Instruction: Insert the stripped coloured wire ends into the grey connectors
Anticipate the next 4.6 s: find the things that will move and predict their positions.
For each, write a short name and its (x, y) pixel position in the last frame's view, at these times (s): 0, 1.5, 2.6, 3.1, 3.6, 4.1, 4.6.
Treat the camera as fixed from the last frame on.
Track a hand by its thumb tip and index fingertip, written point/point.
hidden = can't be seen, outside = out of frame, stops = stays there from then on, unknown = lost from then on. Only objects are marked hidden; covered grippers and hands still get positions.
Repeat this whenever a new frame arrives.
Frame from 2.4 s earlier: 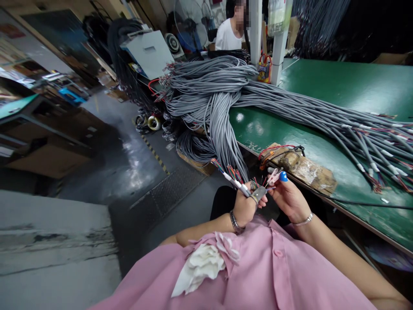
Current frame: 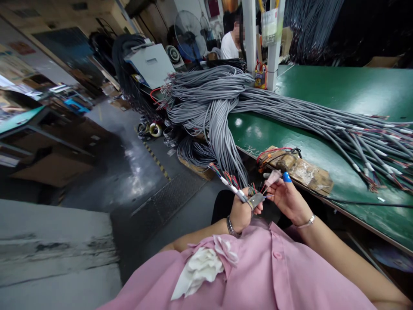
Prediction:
left hand: (260, 194)/(259, 201) (260, 195)/(257, 201) (262, 193)/(261, 198) (260, 188)/(259, 194) (260, 192)/(259, 198) (269, 208)/(264, 210) (264, 199)/(262, 206)
right hand: (284, 174)/(273, 181) (267, 191)/(269, 198) (286, 171)/(272, 181) (278, 176)/(273, 181) (284, 174)/(272, 182) (264, 199)/(264, 201) (266, 198)/(269, 202)

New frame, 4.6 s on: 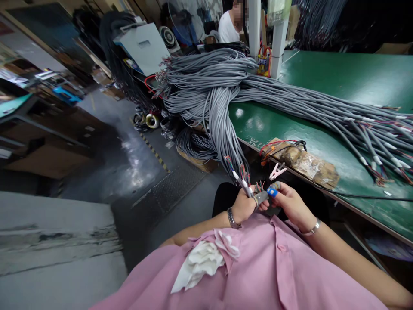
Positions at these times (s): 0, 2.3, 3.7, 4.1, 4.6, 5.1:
bunch of grey cables with white sleeves and coloured wire ends: (247, 189) (247, 181) (245, 181) (245, 183) (248, 184) (237, 191)
left hand: (268, 193)/(265, 200) (270, 186)/(268, 193) (267, 178)/(265, 184) (267, 183)/(265, 189) (272, 191)/(272, 194) (261, 206)/(260, 203)
right hand: (270, 191)/(272, 195) (292, 165)/(276, 174) (284, 168)/(277, 172) (286, 168)/(277, 171) (293, 185)/(286, 185) (260, 206)/(255, 196)

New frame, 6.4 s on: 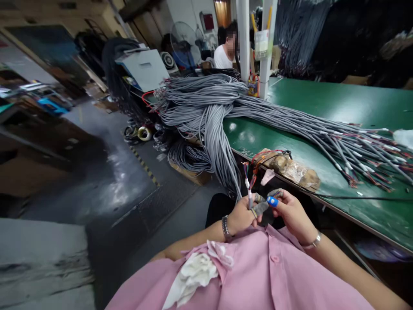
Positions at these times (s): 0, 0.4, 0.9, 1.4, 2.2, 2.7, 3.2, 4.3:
bunch of grey cables with white sleeves and coloured wire ends: (250, 195) (242, 192) (234, 191) (240, 192) (238, 192) (234, 192) stops
left hand: (268, 207)/(264, 210) (262, 201)/(258, 205) (254, 195)/(253, 203) (257, 199)/(254, 206) (256, 199)/(252, 204) (253, 196)/(252, 202) (250, 193)/(248, 200) (251, 193)/(249, 200)
right hand: (270, 199)/(271, 198) (262, 197)/(262, 199) (259, 198)/(262, 201) (255, 195)/(256, 196) (256, 193)/(257, 196) (256, 193)/(257, 196) (255, 194)/(256, 196) (258, 193)/(260, 195)

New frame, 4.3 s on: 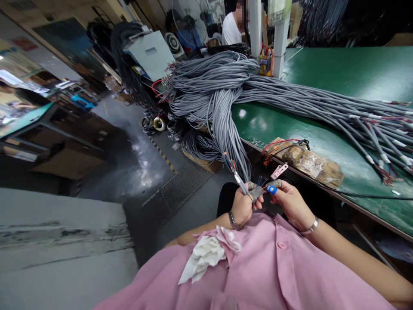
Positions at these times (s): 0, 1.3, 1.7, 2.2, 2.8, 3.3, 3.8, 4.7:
bunch of grey cables with white sleeves and coloured wire ends: (243, 185) (251, 175) (252, 176) (249, 176) (251, 177) (246, 175) (251, 177) (247, 176)
left hand: (261, 188)/(258, 195) (272, 188)/(266, 192) (273, 189)/(267, 195) (269, 185)/(265, 191) (272, 189)/(267, 194) (267, 184)/(264, 190) (271, 189)/(268, 194) (267, 183)/(265, 188)
right hand: (269, 188)/(271, 190) (287, 165)/(278, 170) (291, 165)/(279, 172) (286, 166)/(279, 173) (289, 165)/(279, 172) (288, 167)/(278, 174) stops

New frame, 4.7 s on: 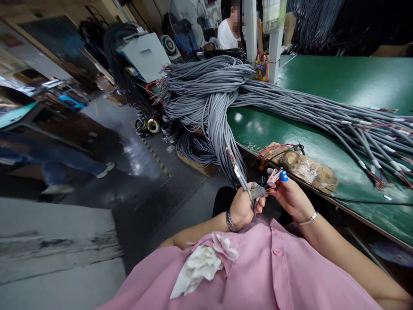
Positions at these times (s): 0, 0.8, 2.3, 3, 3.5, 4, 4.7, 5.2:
bunch of grey cables with white sleeves and coloured wire ends: (243, 182) (240, 186) (242, 183) (242, 191) (253, 196) (254, 200) (246, 193) (238, 190)
left hand: (263, 189)/(260, 194) (262, 194)/(258, 200) (263, 190)/(261, 195) (263, 197)/(260, 205) (272, 207)/(266, 213) (273, 211)/(270, 218) (266, 202)/(264, 210) (258, 194)/(257, 202)
right hand: (282, 173)/(274, 178) (280, 174)/(274, 178) (281, 172)/(268, 176) (279, 184)/(271, 193) (267, 198)/(268, 202) (268, 192)/(270, 195) (262, 196)/(263, 198) (263, 195)/(264, 197)

